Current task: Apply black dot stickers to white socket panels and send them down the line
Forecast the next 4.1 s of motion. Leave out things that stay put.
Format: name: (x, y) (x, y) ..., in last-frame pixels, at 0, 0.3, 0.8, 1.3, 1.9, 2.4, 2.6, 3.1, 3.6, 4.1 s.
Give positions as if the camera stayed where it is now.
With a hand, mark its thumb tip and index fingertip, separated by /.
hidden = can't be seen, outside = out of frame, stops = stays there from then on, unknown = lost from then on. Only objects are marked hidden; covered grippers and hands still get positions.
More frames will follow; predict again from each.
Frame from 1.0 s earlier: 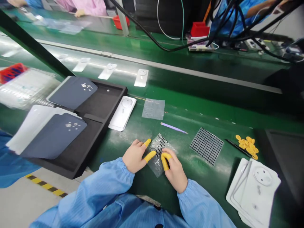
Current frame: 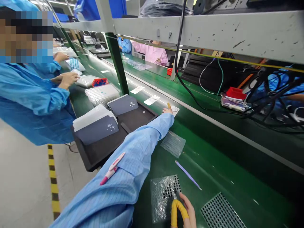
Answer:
clear sheet of black dot stickers: (166, 197) (165, 197) (167, 184) (167, 184) (169, 187) (170, 189) (171, 184) (168, 185) (163, 191) (160, 179)
white panel with round inset: (174, 111) (177, 114) (175, 203) (179, 204) (172, 201) (149, 186) (160, 197) (161, 196) (136, 173) (174, 201)
left hand: (178, 111)/(175, 109) (181, 116)/(180, 115) (178, 225)/(179, 185) (174, 227)/(182, 186) (176, 205)/(175, 180) (157, 186)/(154, 178) (167, 196)/(167, 194) (160, 198)/(166, 194) (140, 170)/(139, 154) (168, 205)/(171, 183)
right hand: (177, 212)/(176, 200) (180, 208)/(180, 201) (187, 206)/(187, 200) (184, 218)/(188, 200) (176, 213)/(179, 192) (168, 197)/(170, 186) (166, 201)/(169, 186) (169, 204)/(167, 192) (168, 198)/(166, 194) (183, 202)/(185, 194)

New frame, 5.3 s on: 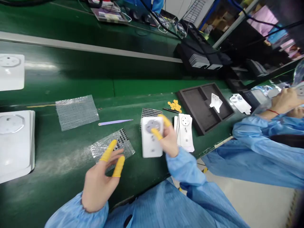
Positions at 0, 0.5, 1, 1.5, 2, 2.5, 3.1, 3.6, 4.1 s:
clear sheet of black dot stickers: (113, 148) (118, 148) (116, 153) (118, 156) (116, 152) (113, 154) (98, 151) stops
white panel with round inset: (152, 137) (178, 132) stops
white panel with round inset: (10, 72) (10, 72) (10, 72) (10, 72) (10, 72) (32, 72) (116, 161) (110, 161) (113, 163)
left hand: (120, 164)/(119, 147) (99, 167)/(97, 157) (109, 157)/(101, 149) (117, 159)/(110, 148) (49, 84)/(34, 74) (33, 64)/(26, 63) (120, 157)/(117, 141) (119, 167)/(106, 145) (121, 168)/(108, 145)
right hand: (156, 129)/(160, 116) (145, 142)/(142, 131) (121, 159)/(115, 153) (121, 156)/(112, 158) (122, 154)/(116, 155) (122, 152)/(117, 153) (122, 144)/(118, 144) (123, 160)/(110, 155) (123, 163)/(110, 152)

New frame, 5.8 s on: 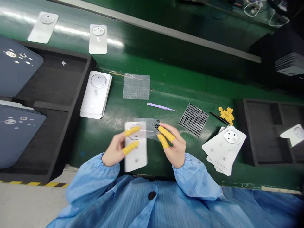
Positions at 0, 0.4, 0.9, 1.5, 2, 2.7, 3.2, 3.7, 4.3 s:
clear sheet of black dot stickers: (147, 128) (144, 127) (144, 125) (145, 124) (145, 124) (145, 124) (145, 124) (154, 133) (147, 132)
white panel with round inset: (136, 146) (138, 160) (138, 162) (138, 165) (154, 166) (156, 159) (165, 155) (232, 146) (232, 148)
left hand: (139, 141)/(138, 129) (151, 139)/(153, 137) unknown
right hand: (160, 137)/(158, 129) (145, 136)/(141, 130) unknown

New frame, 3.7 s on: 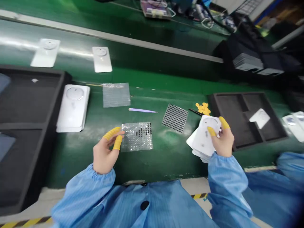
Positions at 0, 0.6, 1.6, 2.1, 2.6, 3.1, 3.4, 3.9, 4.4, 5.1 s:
clear sheet of black dot stickers: (137, 136) (129, 136) (128, 143) (129, 142) (117, 140) (117, 140) (117, 140) (117, 140) (117, 140) hidden
white panel with round inset: (102, 60) (102, 60) (102, 60) (105, 50) (123, 117) (130, 145) (130, 143) (129, 138) (127, 145) (120, 149)
left hand: (121, 140)/(117, 130) (127, 140)/(122, 138) (113, 113)/(100, 102) (113, 51)/(110, 53) (138, 124)/(140, 118) (146, 155)/(140, 132) (148, 159)/(141, 132) (146, 158)/(141, 133) (139, 148)/(135, 129) (137, 146)/(136, 142)
right hand: (209, 127)/(221, 118) (140, 141)/(135, 137) (138, 145)/(132, 145) (142, 144)/(135, 141) (154, 134)/(154, 125) (146, 138)/(140, 134) (146, 146)/(137, 137) (142, 149)/(132, 137) (147, 144)/(140, 131) (142, 145)/(145, 131)

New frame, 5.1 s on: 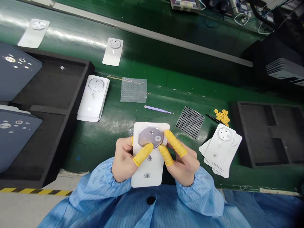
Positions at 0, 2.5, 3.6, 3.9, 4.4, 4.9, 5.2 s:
clear sheet of black dot stickers: hidden (145, 142) (139, 136) stops
white panel with round inset: (149, 154) hidden (153, 163) (155, 165) (155, 163) (152, 159) (150, 158)
right hand: (160, 148)/(170, 136) (157, 144)/(151, 141) (156, 161)/(149, 149) (156, 165)/(150, 150) (163, 150)/(162, 134) (160, 152)/(166, 138) (157, 148)/(161, 130)

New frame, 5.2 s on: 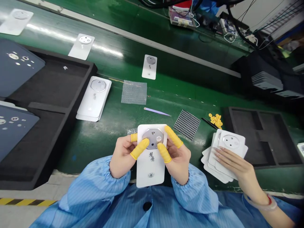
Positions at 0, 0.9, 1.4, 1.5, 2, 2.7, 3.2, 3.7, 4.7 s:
clear sheet of black dot stickers: (133, 131) (133, 131) (133, 131) (142, 141) (156, 134) (150, 139) (147, 136) (150, 140) (137, 129)
white panel with round inset: (151, 155) (213, 153) (217, 153) stops
white panel with round inset: (150, 67) (150, 67) (156, 68) (155, 67) (124, 92) (143, 134) (142, 131) (117, 134) (151, 144)
left hand: (152, 141)/(155, 141) (146, 127)/(141, 116) (165, 77)/(153, 62) (161, 75)/(149, 63) (131, 107)/(131, 105) (150, 145)/(150, 143) (147, 146)/(147, 142) (121, 143)/(108, 123) (150, 162)/(143, 136)
right hand: (158, 146)/(162, 129) (219, 146)/(220, 138) (176, 148)/(179, 135) (155, 153)/(155, 140) (170, 149)/(173, 141) (154, 148)/(148, 144) (150, 146)/(146, 141) (154, 144)/(150, 142) (153, 149)/(150, 136)

